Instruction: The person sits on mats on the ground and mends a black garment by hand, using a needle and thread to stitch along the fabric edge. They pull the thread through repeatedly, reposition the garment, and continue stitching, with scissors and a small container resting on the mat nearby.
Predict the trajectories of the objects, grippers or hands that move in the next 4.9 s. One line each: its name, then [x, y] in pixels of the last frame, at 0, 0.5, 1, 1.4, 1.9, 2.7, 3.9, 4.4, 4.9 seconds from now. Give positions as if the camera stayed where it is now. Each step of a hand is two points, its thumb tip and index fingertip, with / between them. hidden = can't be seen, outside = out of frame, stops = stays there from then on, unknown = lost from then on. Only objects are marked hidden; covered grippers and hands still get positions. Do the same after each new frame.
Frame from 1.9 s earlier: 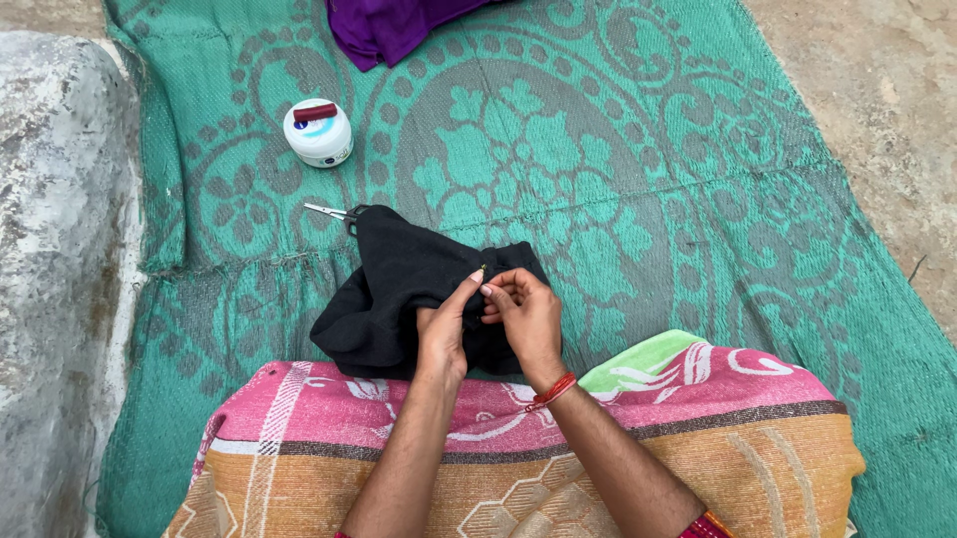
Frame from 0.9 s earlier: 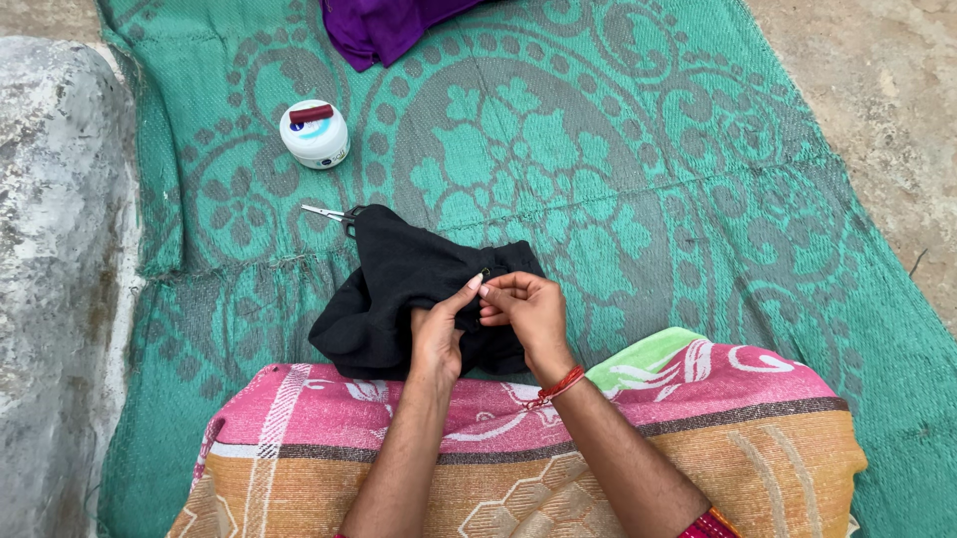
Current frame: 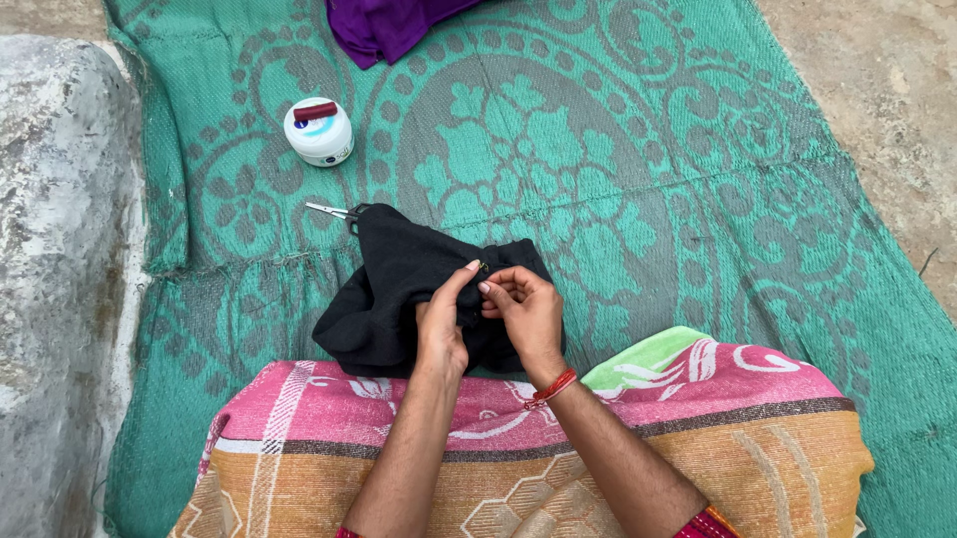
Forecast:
sewing needle with thread: [483, 279] [481, 278] [482, 268] [479, 272] [487, 268] [502, 247] [534, 224] [537, 217] [502, 257]
left hand: [472, 268]/[466, 271] [472, 273]/[468, 273] [468, 275]/[466, 271] [473, 282]/[468, 277] [474, 292]/[465, 281] [475, 294]/[465, 279] [477, 302]/[461, 285] [478, 301]/[459, 283] [476, 291]/[458, 277]
right hand: [484, 285]/[488, 283] [486, 283]/[496, 263] [474, 297]/[485, 253] [482, 277]/[483, 267] [493, 261]/[489, 268] [510, 247]/[503, 246] [543, 224]/[534, 223] [545, 220]/[543, 212] [510, 255]/[506, 246]

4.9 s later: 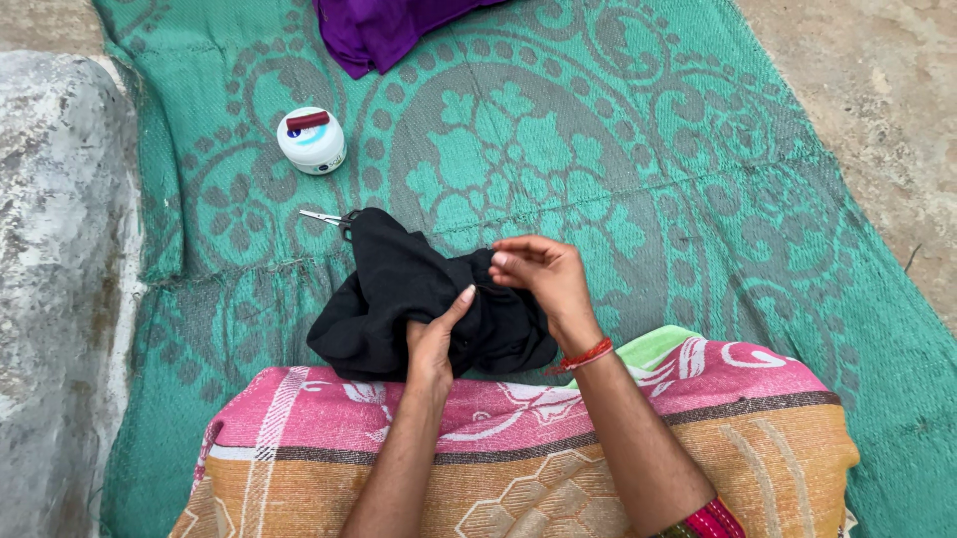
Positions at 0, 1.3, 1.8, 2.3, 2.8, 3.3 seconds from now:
sewing needle with thread: [493, 259] [480, 291] stops
right hand: [502, 257]/[497, 248] [485, 295]/[486, 297] stops

